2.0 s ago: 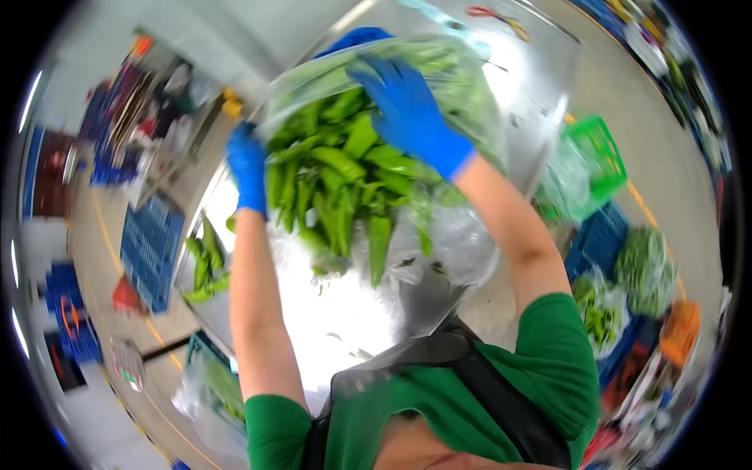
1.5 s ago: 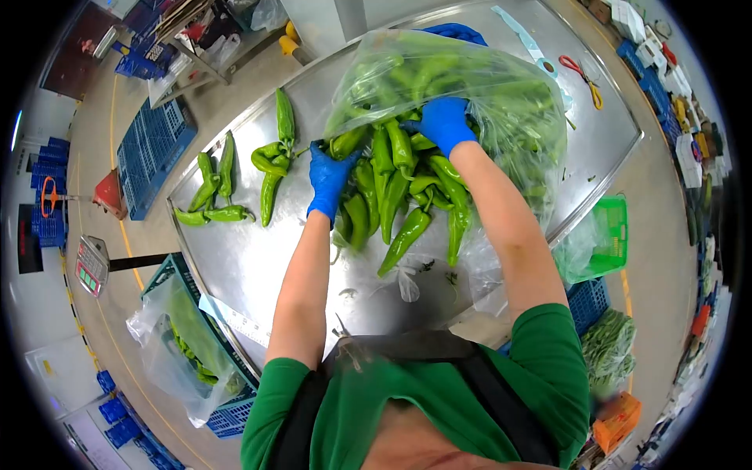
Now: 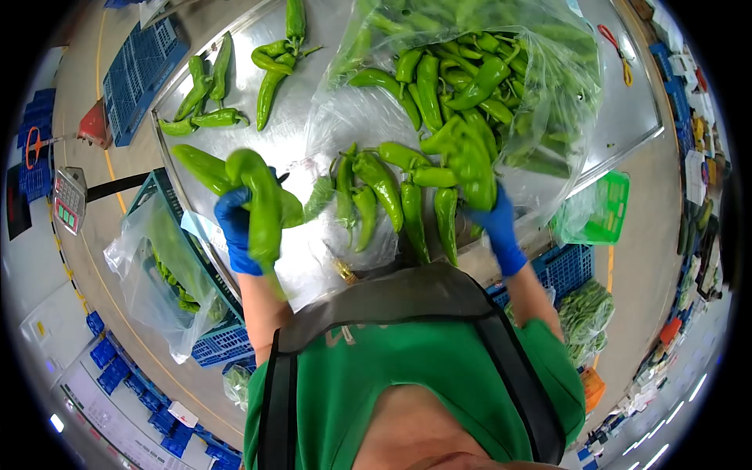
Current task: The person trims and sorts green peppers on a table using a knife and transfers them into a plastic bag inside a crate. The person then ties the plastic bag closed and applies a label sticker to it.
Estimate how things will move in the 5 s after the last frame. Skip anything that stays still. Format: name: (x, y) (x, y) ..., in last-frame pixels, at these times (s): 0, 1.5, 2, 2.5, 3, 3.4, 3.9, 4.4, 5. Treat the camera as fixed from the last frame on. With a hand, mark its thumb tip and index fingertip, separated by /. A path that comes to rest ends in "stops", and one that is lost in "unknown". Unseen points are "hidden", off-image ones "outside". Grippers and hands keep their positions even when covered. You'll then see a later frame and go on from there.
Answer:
bunch of green peppers: (249, 197) (175, 347) hidden hidden hidden hidden hidden hidden hidden
bunch of green peppers: (468, 159) (163, 311) hidden hidden hidden hidden hidden hidden hidden
long green pepper: hidden hidden hidden hidden (361, 162) (270, 247) (166, 324) hidden hidden
left hand: (260, 192)/(259, 159) (163, 345)/(165, 327) (187, 338)/(187, 328) (293, 239)/(278, 216) (359, 190)/(319, 159) (288, 265)/(258, 233) (170, 317)/(171, 309) (185, 356)/(173, 364) (181, 365)/(179, 357)
right hand: (462, 207)/(484, 170) (178, 328)/(169, 307) (187, 299)/(179, 287) (426, 181)/(450, 141) (433, 170)/(425, 138) (425, 195)/(435, 157) (411, 194)/(410, 165) (393, 179)/(381, 155) (395, 163)/(395, 142)

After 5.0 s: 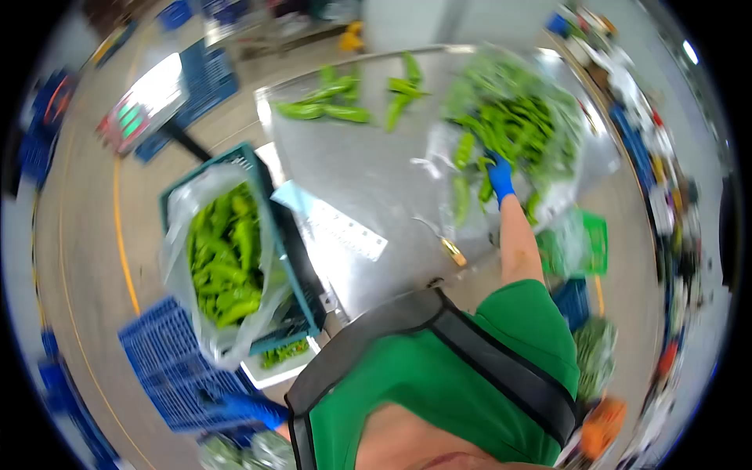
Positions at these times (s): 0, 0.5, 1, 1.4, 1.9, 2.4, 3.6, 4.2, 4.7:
large clear sack of green peppers: (513, 127) (513, 127) (513, 127) (513, 127) (513, 127) (513, 127) (520, 109) (515, 124) (515, 124)
green pepper: (461, 200) (461, 200) (459, 193) (436, 207) (263, 266) (210, 275) hidden hidden hidden
bunch of green peppers: hidden (522, 210) (527, 184) (465, 147) (466, 147) (318, 226) hidden hidden hidden
left hand: (219, 369)/(216, 359) (470, 187)/(479, 175) (458, 205)/(449, 196) (445, 222)/(431, 212) (251, 269)/(266, 253) (229, 347)/(217, 341) (482, 79)/(472, 60) (478, 152)/(451, 142) (487, 151)/(462, 121)
right hand: (488, 163)/(488, 150) (520, 227)/(512, 221) (522, 197)/(519, 188) (462, 151)/(459, 149) (472, 153)/(463, 149) (314, 207)/(305, 193) (528, 119)/(536, 107) (511, 111)/(527, 107) (535, 128)/(552, 124)

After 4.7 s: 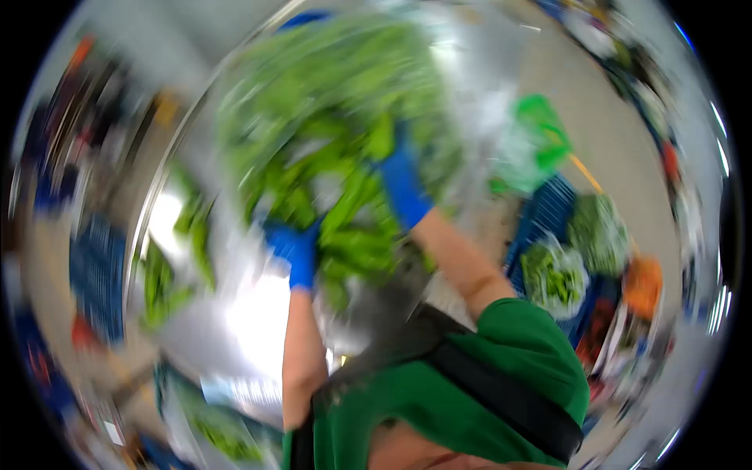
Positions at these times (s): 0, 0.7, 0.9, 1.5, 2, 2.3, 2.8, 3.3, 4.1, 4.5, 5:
large bunch of green peppers: hidden hidden (271, 329) (320, 297) (290, 333) (224, 440) (224, 453) hidden hidden hidden hidden
left hand: (318, 225)/(263, 218) (243, 241)/(234, 227) (262, 341)/(272, 318) (305, 319)/(293, 289) (279, 361)/(268, 315) (235, 457)/(213, 425) outside/(238, 463) (291, 468)/(287, 464) (294, 413)/(294, 408) outside (226, 469)/(222, 468)
right hand: (354, 157)/(383, 117) (370, 232)/(394, 191) (367, 243)/(392, 193) (350, 282)/(340, 249) (309, 328)/(283, 282) (234, 447)/(194, 420) (205, 444)/(190, 431) (166, 336)/(157, 322) (243, 462)/(241, 460) (228, 456)/(228, 453) (211, 442)/(208, 445)

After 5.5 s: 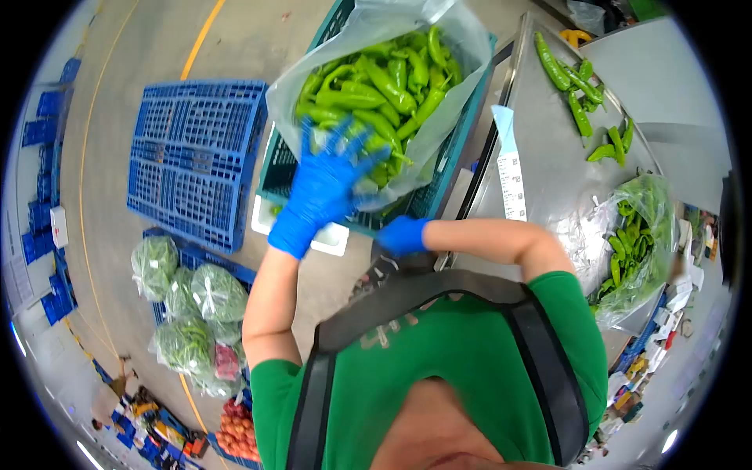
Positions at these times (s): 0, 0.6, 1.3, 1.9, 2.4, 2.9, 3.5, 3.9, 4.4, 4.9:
short green pepper: hidden hidden hidden (601, 196) (592, 221) (592, 221) (592, 226) (577, 296) (563, 283) (589, 252)
long green pepper: (555, 296) (555, 296) (555, 296) (555, 296) (555, 296) (555, 296) (555, 296) (555, 296) (577, 287) (605, 247)
bunch of green peppers: hidden hidden hidden hidden hidden hidden hidden (632, 273) (623, 262) (652, 270)
left hand: (356, 183)/(364, 139) (363, 241)/(382, 193) (358, 199)/(313, 165) (349, 239)/(288, 215) (399, 196)/(330, 174) (336, 213)/(336, 198) (596, 228)/(605, 228) (582, 292)/(590, 285) (572, 293)/(573, 273) (609, 252)/(606, 242)
right hand: (393, 250)/(393, 245) (360, 232)/(351, 228) (366, 230)/(357, 227) (603, 220)/(612, 202) (531, 174)/(531, 154) (594, 244)/(602, 235) (610, 256)/(629, 241) (630, 276)/(640, 273) (625, 268)/(629, 261) (642, 276)/(653, 271)

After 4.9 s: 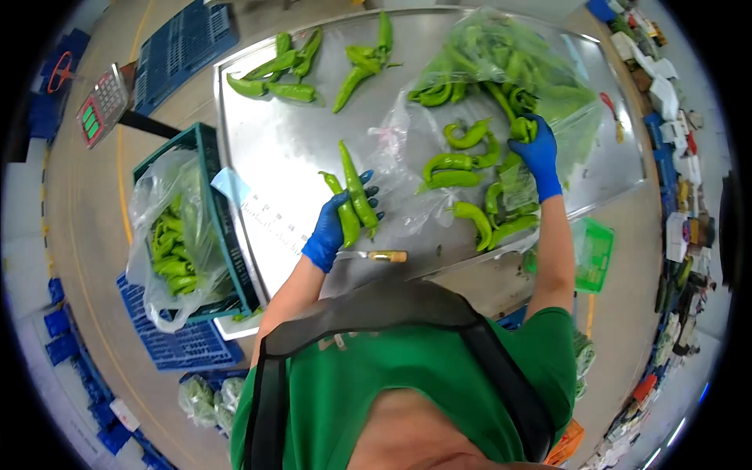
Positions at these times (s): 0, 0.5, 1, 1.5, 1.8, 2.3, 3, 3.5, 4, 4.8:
bunch of green peppers: (521, 121) (490, 205) (178, 256) (160, 227) hidden hidden hidden hidden hidden hidden
thick pointed green pepper: hidden hidden hidden hidden hidden (167, 213) (222, 248) (255, 238) (251, 251) (235, 243)
left hand: (348, 194)/(369, 176) (332, 198)/(370, 170) (151, 268)/(160, 261) (133, 324)/(113, 330) (162, 337)/(149, 337) (157, 345)/(145, 342) (179, 297)/(169, 279) (222, 287)/(209, 257) (199, 294)/(207, 262) (195, 294)/(188, 273)
right hand: (513, 142)/(525, 120) (515, 210)/(526, 148) (172, 226)/(167, 227) (156, 203)/(159, 187) (157, 235)/(160, 229) (148, 255)/(146, 253) (169, 273)/(163, 265) (191, 238)/(194, 247) (177, 234)/(185, 249) (190, 266)/(192, 264)

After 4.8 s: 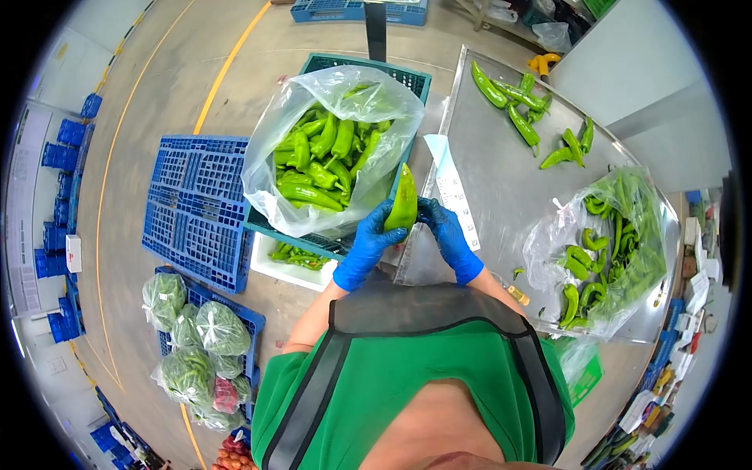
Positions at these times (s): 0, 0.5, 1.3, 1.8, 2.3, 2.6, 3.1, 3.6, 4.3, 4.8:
curved knife with yellow handle: (513, 291) (513, 291) (513, 291) (513, 291) (524, 288) (509, 286) (498, 222) (507, 204) stops
thick pointed green pepper: (403, 202) (403, 234) (556, 130) stops
pair of green peppers: hidden hidden hidden (581, 282) (592, 279) (573, 290) (573, 248) (316, 161) (321, 164) hidden
left hand: (404, 231)/(400, 204) (361, 174)/(376, 169) (380, 212)/(387, 210) (400, 222)/(404, 219) (525, 299)/(535, 289) (491, 288)/(502, 277) (489, 184)/(487, 180) (337, 273)/(339, 270) (289, 226)/(261, 224) (272, 229)/(280, 219)
right hand: (433, 203)/(411, 199) (413, 264)/(413, 237) (544, 192)/(557, 179) (558, 295)/(561, 289) (590, 293)/(598, 286) (569, 300)/(578, 293) (565, 261)/(560, 239) (345, 171)/(335, 138) (372, 128)/(374, 102) (375, 77)/(371, 76)

